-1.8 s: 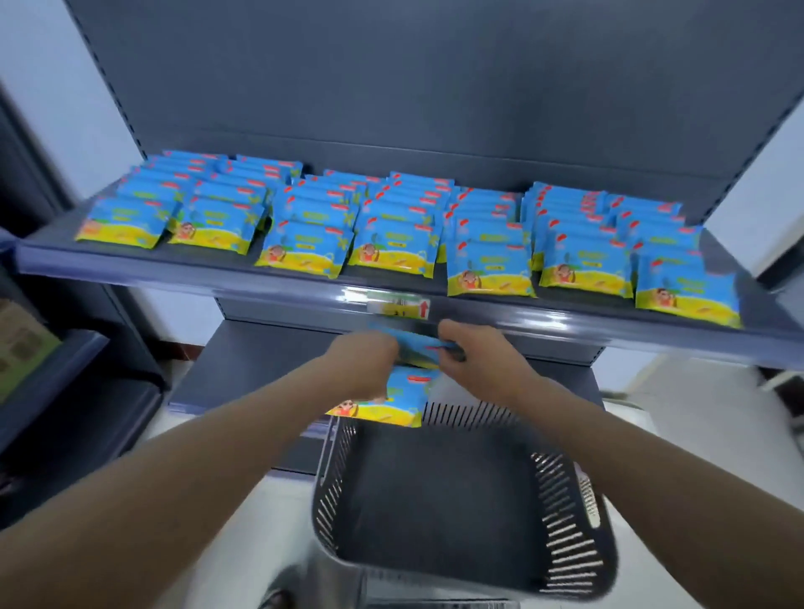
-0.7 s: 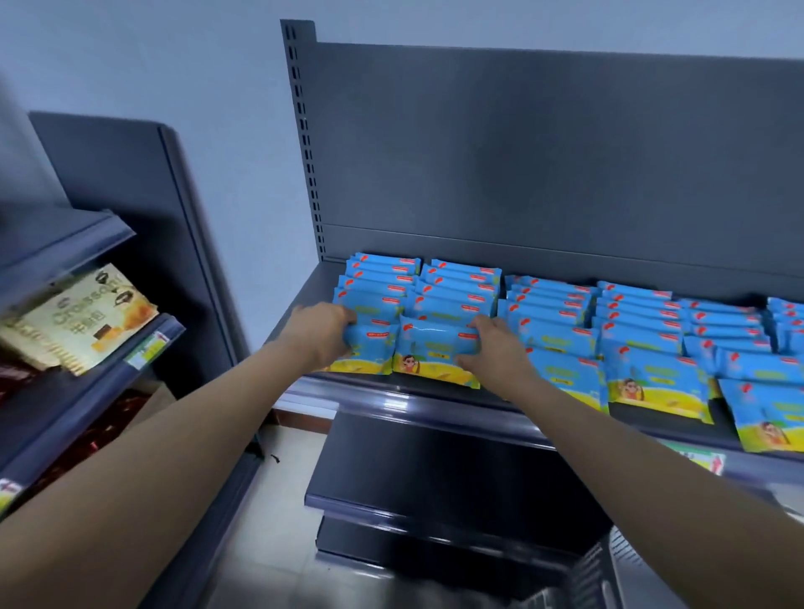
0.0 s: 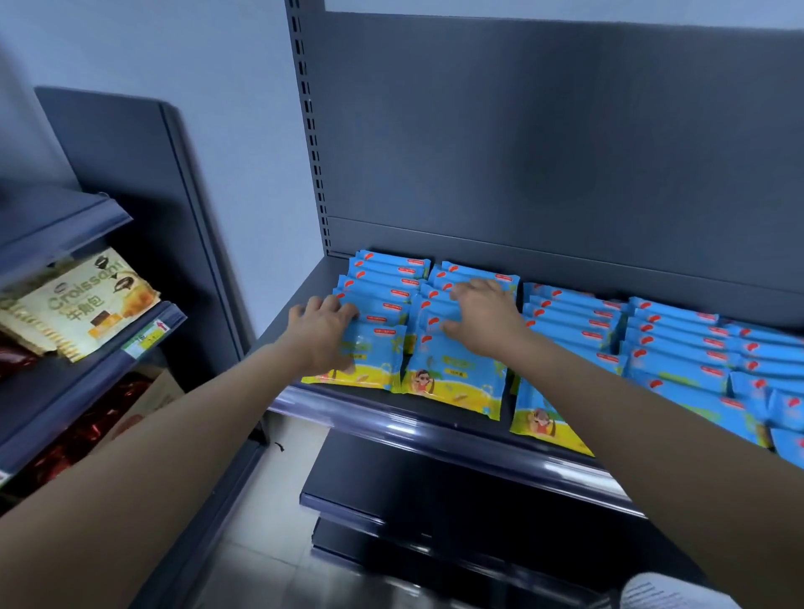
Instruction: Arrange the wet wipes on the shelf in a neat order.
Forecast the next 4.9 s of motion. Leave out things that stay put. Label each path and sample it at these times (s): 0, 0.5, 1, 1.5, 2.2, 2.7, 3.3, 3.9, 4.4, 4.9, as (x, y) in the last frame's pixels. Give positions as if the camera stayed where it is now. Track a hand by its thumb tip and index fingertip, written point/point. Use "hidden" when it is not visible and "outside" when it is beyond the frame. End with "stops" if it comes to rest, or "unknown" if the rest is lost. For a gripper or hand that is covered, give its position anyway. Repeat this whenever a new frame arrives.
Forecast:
blue and yellow wet wipes pack: (359, 357) (360, 362) (362, 345) (364, 341) (364, 330) (373, 311) (381, 287) (377, 286) (376, 288) (367, 278)
stack of blue wet wipes packs: (381, 289) (373, 293) (376, 287) (382, 287) (387, 281) (384, 263) (389, 250) (384, 249) (383, 250) (373, 242)
stack of blue wet wipes packs: (462, 295) (454, 318) stops
left hand: (355, 364)/(357, 312) (345, 361)/(347, 290) (343, 342)/(350, 274) (347, 333)/(348, 261) (345, 320)/(346, 255) (355, 305)/(355, 255) (368, 283)/(359, 227) (364, 281)/(349, 231) (361, 287)/(340, 225) (381, 257)/(367, 204)
right hand: (438, 319)/(454, 288) (392, 277)/(408, 259) (374, 270)/(408, 258) (359, 260)/(396, 279) (364, 253)/(406, 257) (394, 236)/(399, 242) (406, 221)/(409, 232) (418, 221)/(406, 235) (413, 215)/(404, 236) (443, 236)/(456, 230)

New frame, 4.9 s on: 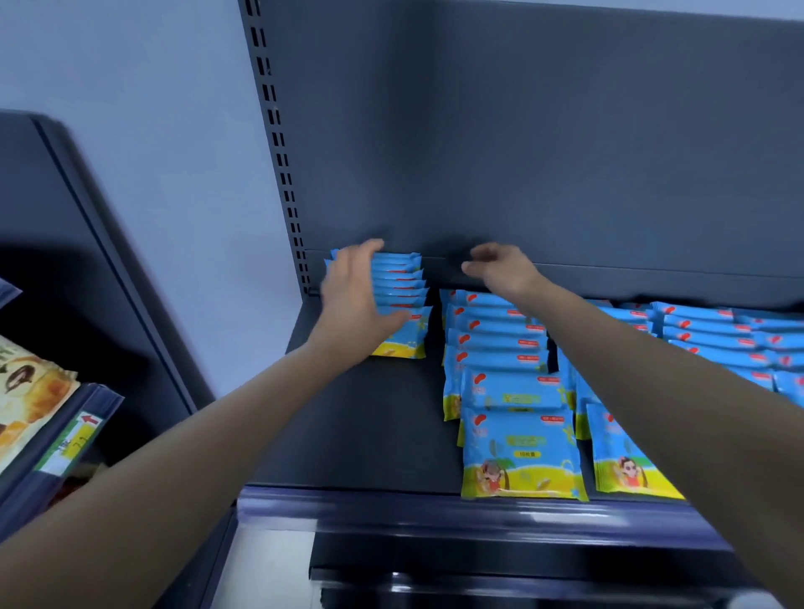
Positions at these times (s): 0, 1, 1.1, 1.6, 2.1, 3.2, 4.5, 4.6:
blue and yellow wet wipes pack: (387, 331) (369, 331) stops
blue and yellow wet wipes pack: (523, 453) (523, 411) (523, 411) (527, 389) (508, 347) (500, 341) (493, 335) (492, 335)
stack of blue wet wipes packs: (501, 349) (515, 335) (515, 336) (515, 322) (495, 294) (489, 289) stops
left hand: (410, 308)/(381, 242) (498, 411)/(490, 332) (496, 414)/(489, 335) (497, 391)/(482, 317) (485, 358)/(477, 291) (497, 345)/(465, 270) (487, 337)/(470, 269) (488, 342)/(470, 268)
right hand: (463, 265)/(470, 253) (469, 311)/(501, 325) (470, 310)/(503, 325) (482, 298)/(499, 299) (535, 271)/(522, 262) (528, 262)/(512, 273) (533, 271)/(519, 277) (530, 270)/(516, 279)

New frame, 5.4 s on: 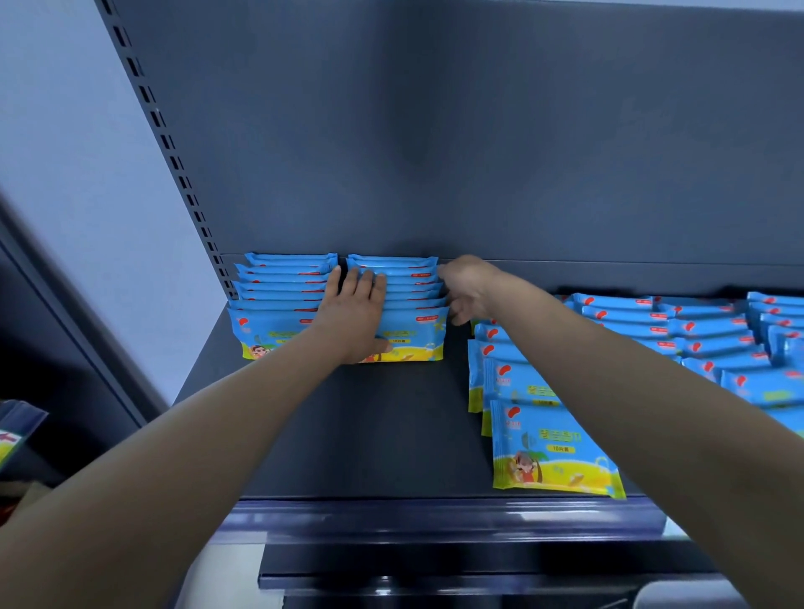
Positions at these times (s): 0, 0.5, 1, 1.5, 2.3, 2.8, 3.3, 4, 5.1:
stack of blue wet wipes packs: (534, 399) (534, 399) (544, 381) (542, 355) (522, 314) (514, 312) (504, 307) stops
left hand: (396, 340)/(382, 265) (499, 365)/(487, 292) (523, 416)/(507, 327) (519, 391)/(495, 321) (500, 335)/(488, 276) (500, 326)/(477, 265) (491, 329)/(481, 270) (503, 330)/(478, 263) (475, 332)/(448, 273)
right hand: (437, 277)/(428, 290) (495, 290)/(504, 273) (483, 320)/(510, 304) (493, 292)/(501, 303) (544, 267)/(534, 269) (544, 264)/(529, 274) (545, 255)/(527, 264) (543, 272)/(524, 275) (536, 257)/(522, 269)

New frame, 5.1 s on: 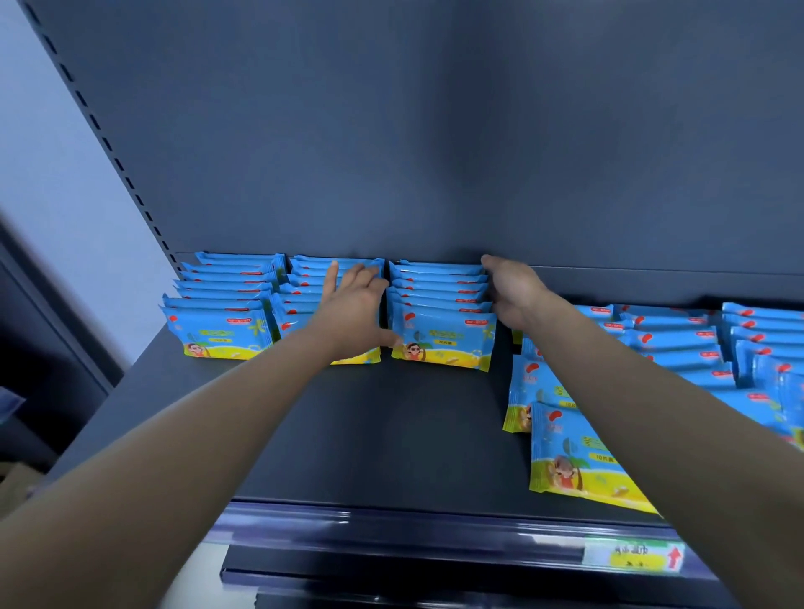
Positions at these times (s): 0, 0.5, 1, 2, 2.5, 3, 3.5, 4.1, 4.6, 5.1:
stack of blue wet wipes packs: (575, 408) (575, 408) (583, 401) (581, 371) (547, 320) (544, 318) stops
left hand: (405, 336)/(386, 275) (428, 334)/(419, 265) (580, 444)/(568, 336) (571, 400)/(557, 333) (550, 343)/(533, 283) (540, 346)/(526, 269) (547, 344)/(526, 270) (460, 348)/(465, 269) (491, 345)/(483, 270) (526, 330)/(504, 293)
right hand: (480, 259)/(470, 272) (502, 253)/(495, 256) (566, 321)/(576, 294) (546, 294)/(564, 318) (589, 258)/(575, 266) (582, 267)/(571, 282) (593, 266)/(577, 277) (564, 361)/(558, 266) (567, 361)/(553, 271) (564, 352)/(588, 265)

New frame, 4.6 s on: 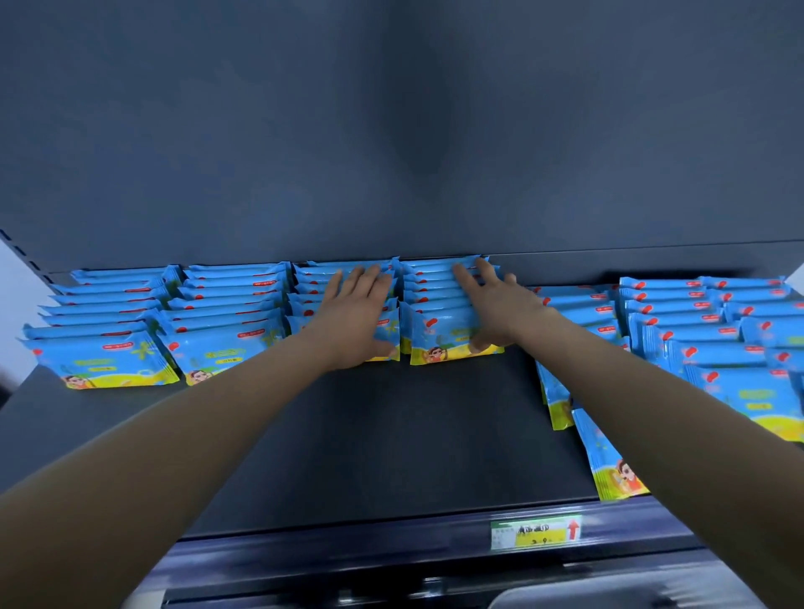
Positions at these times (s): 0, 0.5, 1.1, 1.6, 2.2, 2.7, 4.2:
stack of blue wet wipes packs: (590, 389) (590, 389) (590, 389) (590, 389) (590, 389) (619, 405) (569, 363)
left hand: (400, 343)/(387, 267) (434, 324)/(413, 288) (427, 323)/(411, 277) (341, 334)/(332, 272) (478, 356)/(486, 287) (624, 423)/(628, 345) (608, 400)/(574, 313)
right hand: (478, 350)/(459, 261) (473, 342)/(491, 252) (506, 330)/(497, 255) (426, 311)/(426, 245) (550, 327)/(558, 276) (669, 364)/(663, 320) (556, 315)/(565, 297)

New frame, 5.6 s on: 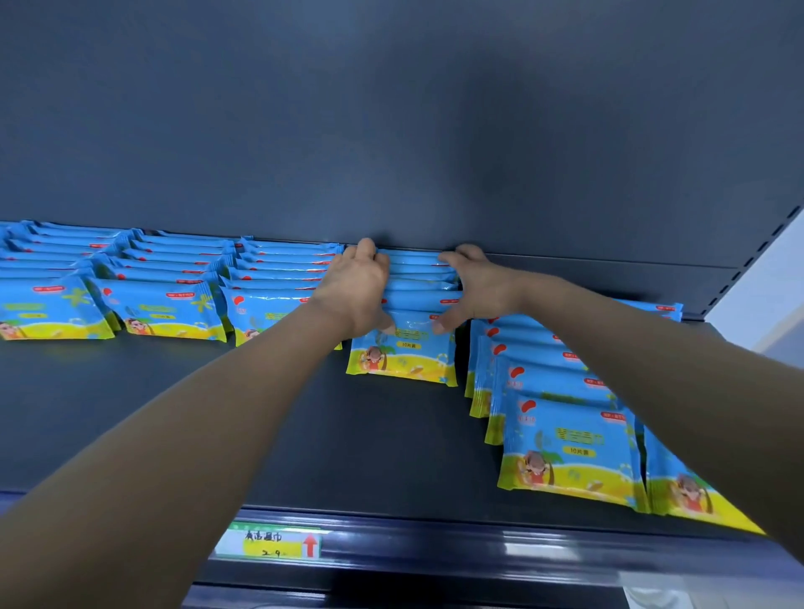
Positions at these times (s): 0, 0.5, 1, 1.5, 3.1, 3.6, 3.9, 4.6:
stack of blue wet wipes packs: (553, 402) (553, 402) (553, 402) (553, 402) (553, 402) (558, 390) (556, 386) (555, 367)
left hand: (398, 326)/(383, 269) (406, 364)/(395, 280) (404, 377)/(386, 332) (398, 320)/(389, 275) (420, 322)/(398, 249) (550, 416)/(530, 316) (541, 442)/(536, 333) (529, 406)/(522, 331)
right hand: (428, 327)/(441, 253) (440, 319)/(435, 259) (431, 311)/(432, 262) (444, 290)/(443, 259) (495, 263)/(486, 258) (507, 308)/(519, 280) (497, 306)/(528, 311) (497, 290)/(522, 312)

